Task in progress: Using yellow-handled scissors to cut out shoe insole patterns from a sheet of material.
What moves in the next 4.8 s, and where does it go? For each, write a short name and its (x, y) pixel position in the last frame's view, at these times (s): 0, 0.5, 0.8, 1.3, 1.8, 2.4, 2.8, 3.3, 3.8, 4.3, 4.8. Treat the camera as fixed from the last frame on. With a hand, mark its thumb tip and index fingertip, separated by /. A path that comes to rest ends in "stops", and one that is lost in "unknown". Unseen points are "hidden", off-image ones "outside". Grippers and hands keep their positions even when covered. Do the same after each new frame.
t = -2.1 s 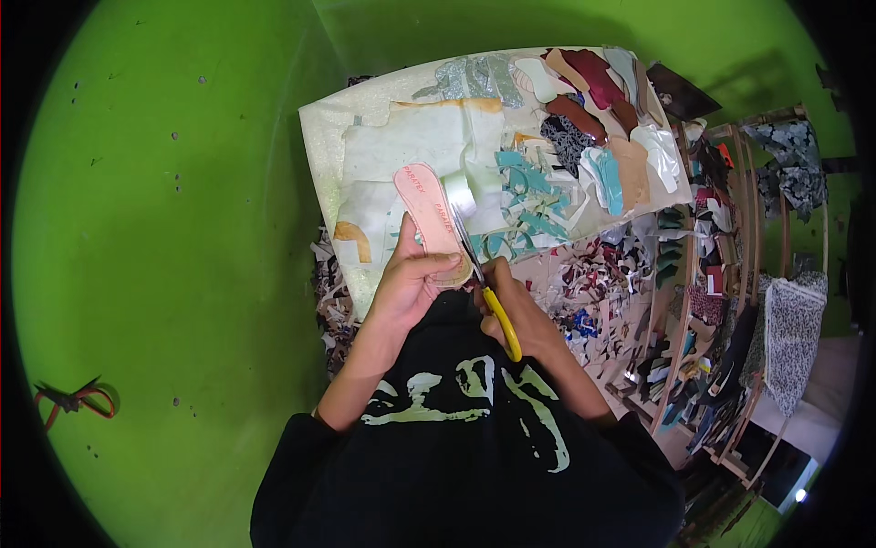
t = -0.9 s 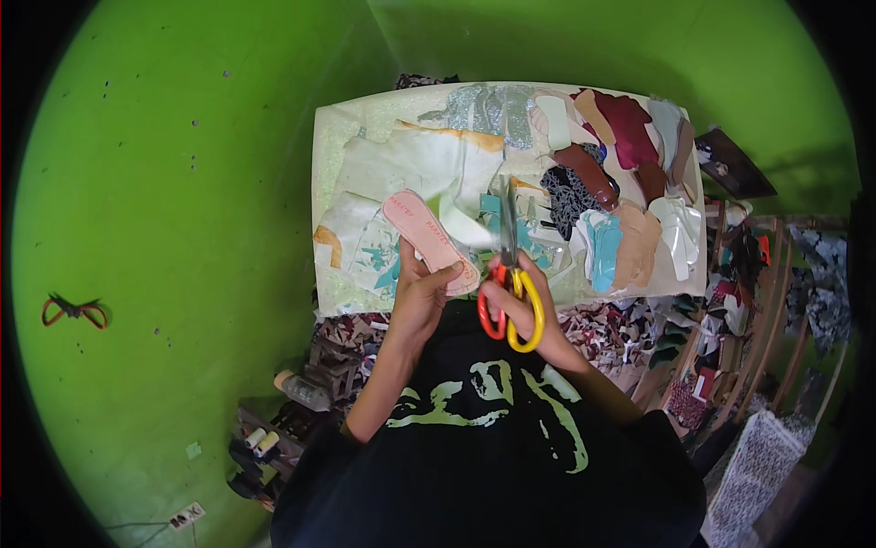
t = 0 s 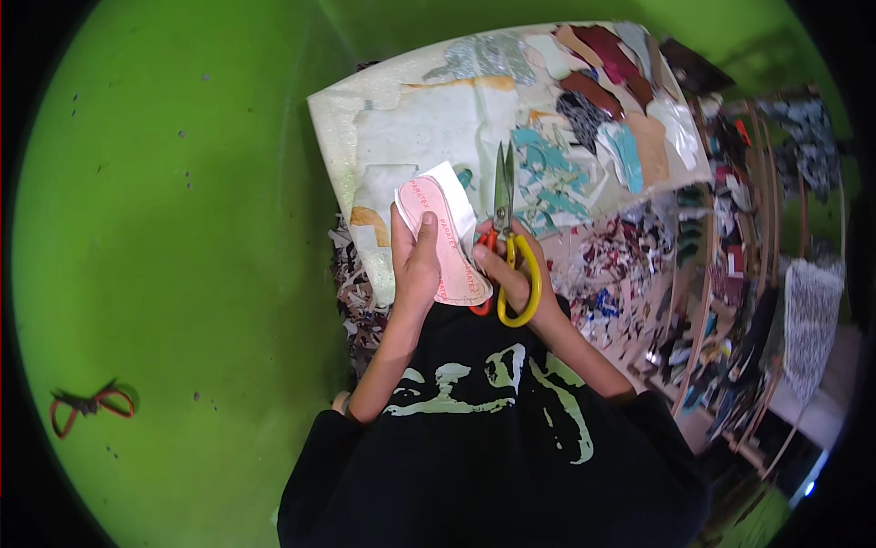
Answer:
yellow and red handled scissors: (504, 236) (541, 211) (559, 182) (609, 150) (564, 230) (558, 235) (552, 235) (554, 224) (573, 217) (584, 227) (579, 233)
pink insole template: (442, 242) (461, 267) (484, 250) (517, 203) (495, 194) (486, 209) (483, 212) (489, 204) (508, 221) (509, 269) (498, 274)
small teal and white insole piece: (454, 203) (496, 245) (520, 223) (532, 164) (491, 144) (485, 161) (477, 159) (492, 154) (514, 263) (510, 309) (497, 321)
left hand: (429, 214)/(419, 188) (468, 232)/(471, 202) (487, 217)/(488, 190) (512, 168)/(500, 152) (479, 159)/(464, 142) (471, 181)/(451, 164) (469, 181)/(445, 163) (493, 182)/(477, 162) (521, 198)/(500, 169) (524, 234)/(518, 193) (515, 246)/(510, 210)
right hand: (471, 256)/(482, 237) (495, 241)/(509, 201) (518, 221)/(524, 183) (570, 189)/(579, 155) (549, 262)/(556, 234) (532, 278)/(543, 232) (532, 288)/(542, 228) (543, 288)/(553, 222) (565, 281)/(580, 211) (593, 308)/(593, 209) (593, 310)/(587, 213)

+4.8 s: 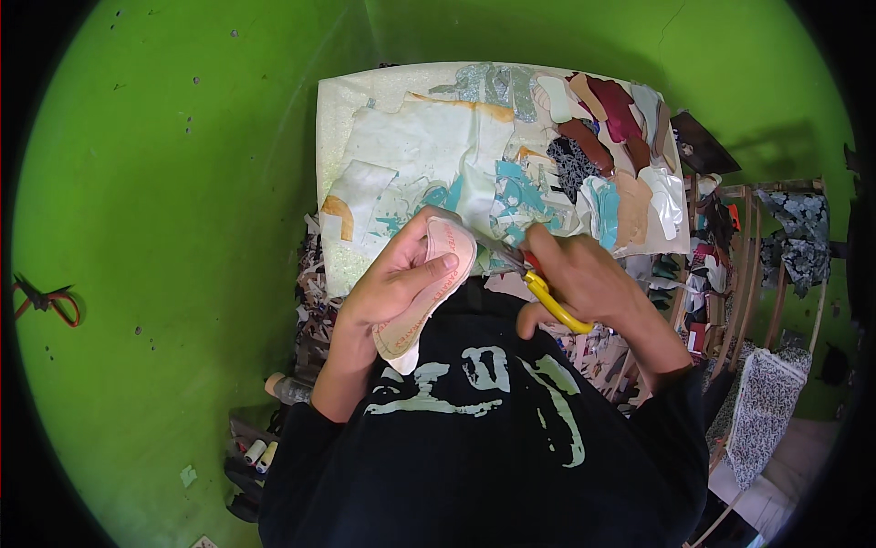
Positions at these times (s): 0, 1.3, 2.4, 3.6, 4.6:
yellow and red handled scissors: (520, 266) (492, 222) (503, 232) stops
pink insole template: (430, 285) (394, 207) (456, 230) hidden hidden
small teal and white insole piece: (418, 329) (394, 218) (456, 202) (494, 232) (597, 215)
left hand: (452, 261)/(458, 227) (389, 204)/(351, 185) (425, 228)/(441, 211) (491, 189)/(511, 200) (590, 198)/(585, 192)
right hand: (518, 344)/(536, 249) (483, 232)/(505, 220) (474, 223)/(476, 213) (498, 257)/(500, 245) (598, 245)/(602, 242)

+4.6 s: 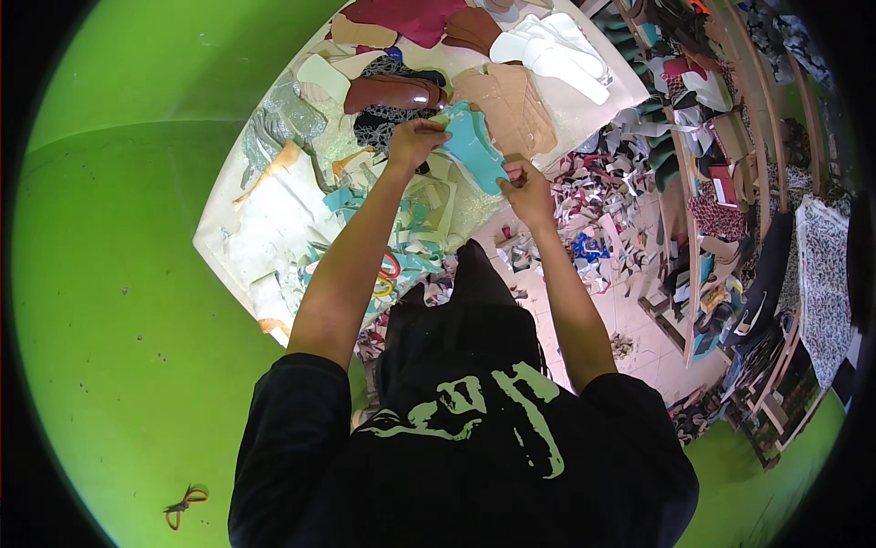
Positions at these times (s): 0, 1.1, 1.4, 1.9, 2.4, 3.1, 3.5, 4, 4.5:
yellow and red handled scissors: (385, 269) (385, 269) (385, 269) (356, 246) (368, 238) (359, 266) (378, 241) (356, 285) (366, 323)
pink insole template: hidden (335, 283) (339, 277) (339, 277) (330, 280) (280, 298) stops
left hand: (449, 137)/(443, 131) (342, 298)/(316, 287) (348, 297)/(334, 278) (329, 281)/(317, 267) (373, 295)/(351, 255) (348, 288)/(344, 279) (339, 283)/(348, 278) (334, 273)/(345, 271) (344, 277)/(349, 280)
right hand: (499, 181)/(504, 173) (355, 292)/(334, 269) (363, 270)/(347, 255) (367, 256)/(358, 241) (394, 254)/(381, 234) (361, 288)/(362, 267) (380, 256)/(388, 230) (343, 291)/(371, 277) (352, 321)/(384, 330)

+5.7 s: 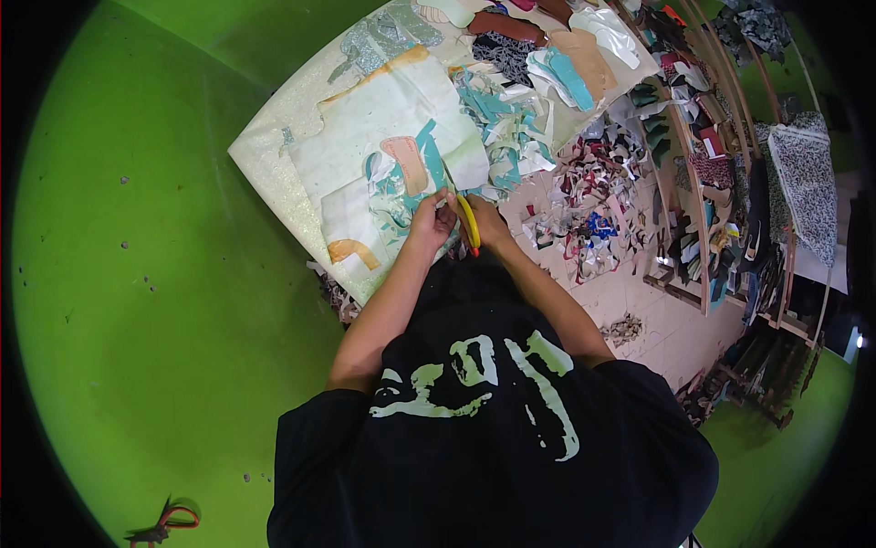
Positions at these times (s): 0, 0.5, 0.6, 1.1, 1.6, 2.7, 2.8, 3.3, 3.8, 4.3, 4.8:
yellow and red handled scissors: (461, 205) (459, 199) (458, 199) (456, 192) (451, 182) (441, 156) (440, 155) (442, 166) (441, 163) (433, 154) (494, 177)
left hand: (441, 190)/(444, 193) (441, 189)/(443, 193) (439, 189)/(442, 194) (438, 195)/(443, 197) (435, 195)/(438, 199) (436, 198)/(437, 205) (436, 198)/(437, 205) (432, 197)/(433, 204) (432, 200)/(434, 204) (430, 202)/(431, 207) (407, 171)/(402, 172)
right hand: (450, 194)/(461, 218) (443, 190)/(466, 202) (443, 187)/(460, 207) (440, 176)/(456, 199) (435, 166)/(453, 187) (420, 145)/(447, 158) (420, 144)/(446, 157) (423, 152)/(448, 174) (422, 147)/(443, 171) (412, 139)/(436, 156) (488, 162)/(497, 193)

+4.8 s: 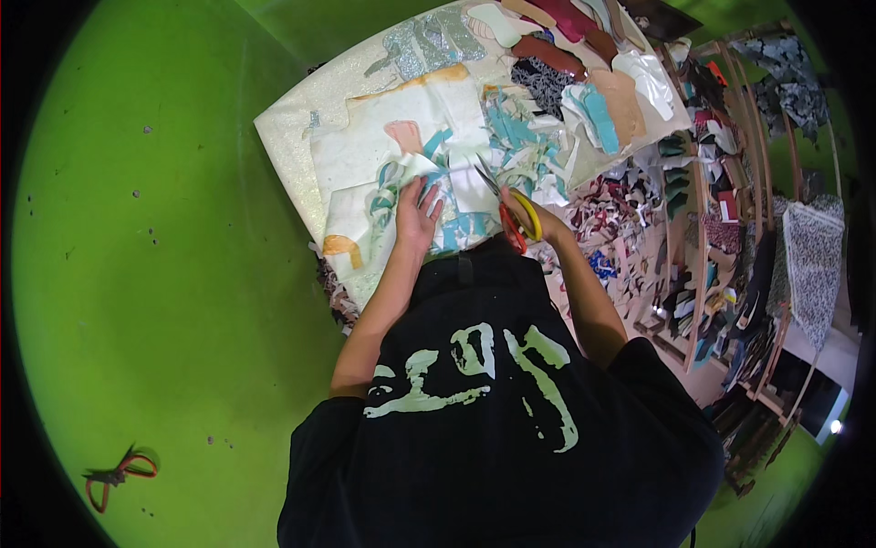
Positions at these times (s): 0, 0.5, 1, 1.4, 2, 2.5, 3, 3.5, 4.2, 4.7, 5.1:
yellow and red handled scissors: (506, 203) (546, 177) (543, 122) (517, 122) (522, 110) (538, 139) (500, 177) (483, 185) (470, 186) (472, 187) (466, 178)
large white sheet of material: (397, 123) (415, 128) (416, 131) (414, 139) (415, 136) (418, 133) (411, 134) (408, 134) (400, 135) stops
left hand: (423, 179)/(419, 178) (466, 173)/(436, 178) (460, 157)/(453, 159) (451, 181)/(431, 174) (459, 166)/(455, 165) (455, 154)/(436, 142) (456, 164)/(461, 152) (438, 187)/(426, 153) (431, 177)/(431, 138) (421, 170)/(418, 146) (441, 174)/(434, 148)
right hand: (504, 188)/(506, 219) (543, 170)/(549, 187) (539, 118)/(552, 130) (512, 126)/(524, 129) (520, 112)/(525, 115) (540, 134)/(537, 149) (492, 159)/(501, 189) (468, 163)/(480, 184) (455, 177)/(469, 190) (461, 180)/(472, 194) (458, 171)/(466, 186)

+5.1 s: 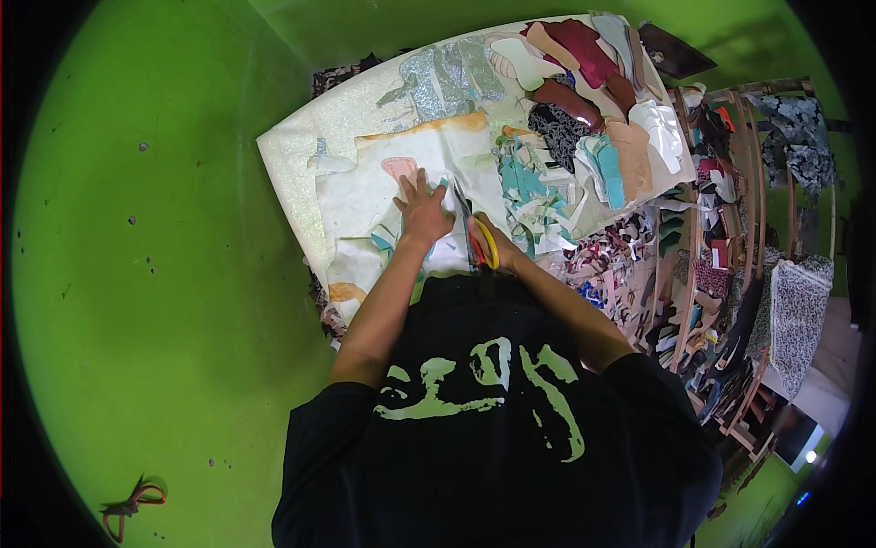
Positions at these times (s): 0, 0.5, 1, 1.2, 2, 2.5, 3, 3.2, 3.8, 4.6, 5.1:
yellow and red handled scissors: (474, 226) (467, 217) (466, 221) (470, 218) (462, 214) (463, 208) (462, 198) (462, 194) (460, 189) (471, 212) (558, 181)
large white sheet of material: (408, 178) (408, 179) (423, 184) (432, 184) (435, 179) (435, 177) (434, 175) (434, 174) (432, 174) (429, 180) (424, 169)
left hand: (449, 218)/(444, 190) (450, 202)/(443, 183) (442, 151)/(436, 132) (454, 138)/(444, 118) (455, 129)/(446, 123) (455, 128)/(446, 125) (455, 128)/(445, 124) (454, 128)/(445, 125) (454, 127)/(445, 123) (449, 145)/(444, 126) (469, 171)/(453, 172)
right hand: (467, 220)/(472, 232) (455, 209)/(468, 219) (453, 213)/(472, 220) (456, 216)/(474, 223) (450, 215)/(468, 216) (450, 211)/(471, 212) (448, 199)/(467, 204) (448, 195)/(468, 199) (446, 189)/(465, 198) (462, 214)/(478, 222) (551, 183)/(560, 191)

